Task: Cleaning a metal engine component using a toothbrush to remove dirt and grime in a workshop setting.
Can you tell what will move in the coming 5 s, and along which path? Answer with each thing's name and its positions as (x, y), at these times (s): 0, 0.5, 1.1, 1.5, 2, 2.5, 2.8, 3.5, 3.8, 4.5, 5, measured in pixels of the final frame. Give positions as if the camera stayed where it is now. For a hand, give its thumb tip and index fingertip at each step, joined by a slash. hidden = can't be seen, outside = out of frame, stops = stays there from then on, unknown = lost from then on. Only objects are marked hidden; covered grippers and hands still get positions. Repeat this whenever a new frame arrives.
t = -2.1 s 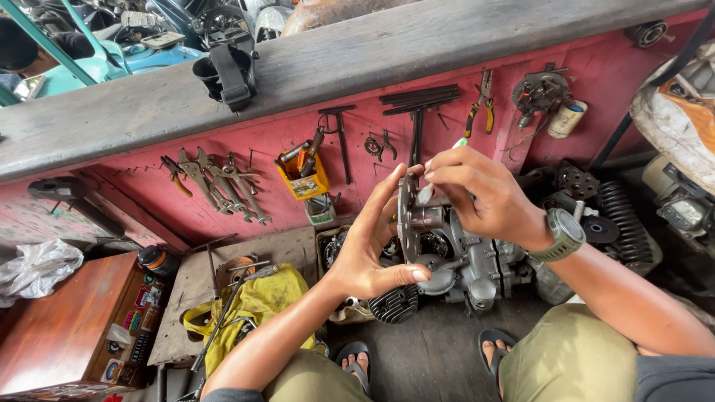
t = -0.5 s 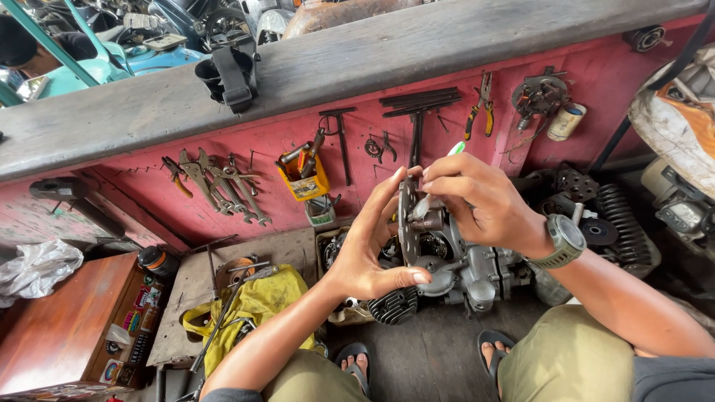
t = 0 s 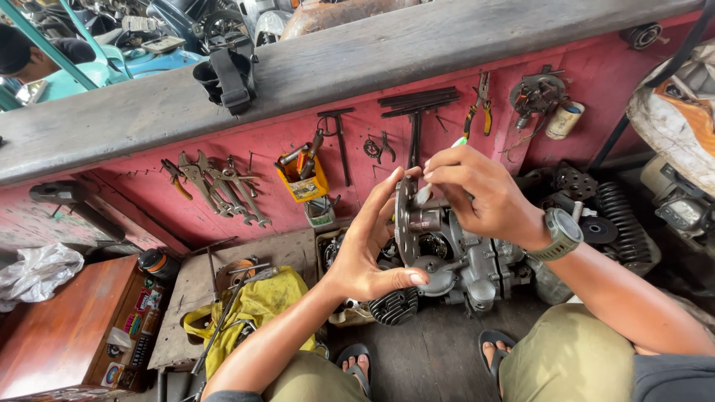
left hand: (431, 281)/(402, 168) (429, 280)/(400, 169) (426, 280)/(397, 166) (419, 281)/(395, 168) (412, 276)/(397, 168) (406, 267)/(399, 169) (402, 264)/(398, 169) (400, 263)/(400, 169) (400, 263)/(403, 171) (398, 261)/(403, 169) (393, 261)/(401, 168)

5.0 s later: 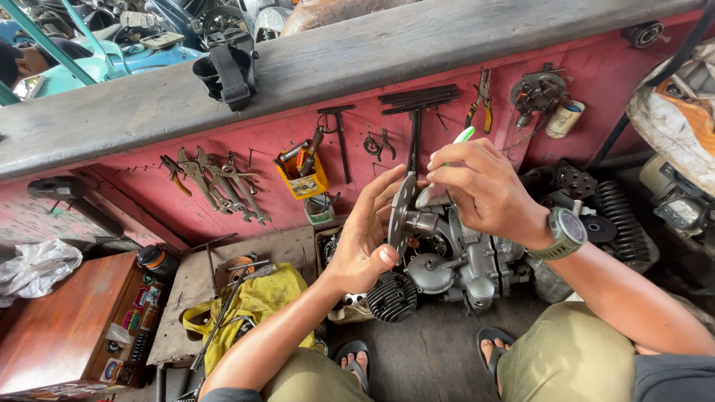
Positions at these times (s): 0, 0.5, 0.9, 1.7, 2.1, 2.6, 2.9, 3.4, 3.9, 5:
green and white toothbrush: (445, 165) (442, 170) (444, 167) (444, 164) (442, 175) (445, 166) (446, 162) (437, 179) (442, 171) (460, 160)
left hand: (394, 257)/(402, 165) (398, 255)/(404, 166) (397, 257)/(402, 165) (421, 266)/(406, 168) (422, 272)/(406, 168) (416, 276)/(409, 177) (416, 284)/(412, 180) (416, 271)/(411, 174) (419, 272)/(415, 175) (411, 244)/(418, 167)
right hand: (443, 175)/(430, 177) (434, 185)/(424, 187) (441, 178)/(429, 181) (440, 176)/(426, 176) (434, 188)/(425, 192) (442, 176)/(433, 179) (444, 177)/(433, 179) (432, 193)/(422, 198) (438, 194)/(425, 191) (458, 174)/(440, 177)

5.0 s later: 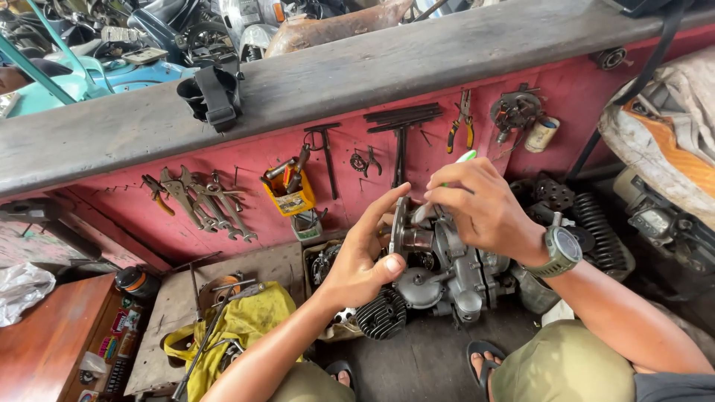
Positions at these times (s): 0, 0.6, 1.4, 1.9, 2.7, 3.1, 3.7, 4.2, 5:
round metal plate with central hub: (399, 230) (415, 233) (438, 227) (424, 236) (427, 233) (423, 229) (429, 219) (438, 227) (436, 226)
green and white toothbrush: (446, 182) (444, 206) (476, 219) (489, 199) (484, 195) (461, 213) (471, 188) (468, 194) (468, 185)
left hand: (402, 264)/(406, 188) (416, 263)/(431, 197) (427, 244)/(442, 193) (408, 212)/(448, 188) (412, 215)/(455, 187) (403, 209)/(447, 184) (418, 217)/(444, 188) (444, 271)/(443, 189) (441, 273)/(440, 183)
right hand: (444, 195)/(427, 198) (450, 206)/(439, 209) (477, 221)/(459, 225) (500, 199)/(481, 189) (481, 198)/(462, 194) (474, 205)/(450, 210) (468, 189)/(456, 186) (467, 199)/(456, 199) (466, 197)/(456, 197)

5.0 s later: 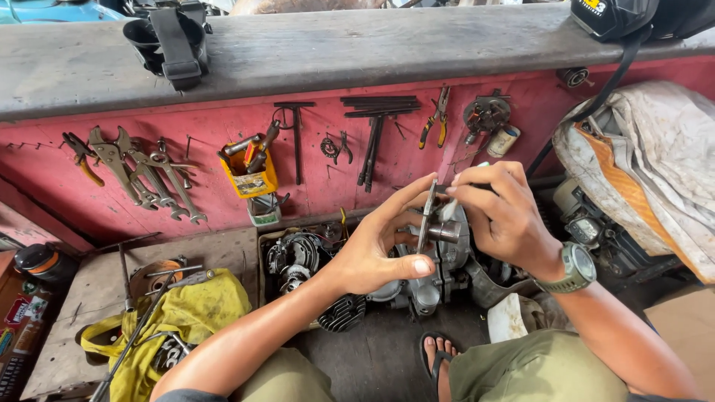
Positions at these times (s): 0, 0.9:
left hand: (434, 271)/(434, 177) (426, 254)/(443, 181)
right hand: (459, 194)/(450, 193) (473, 183)/(462, 186)

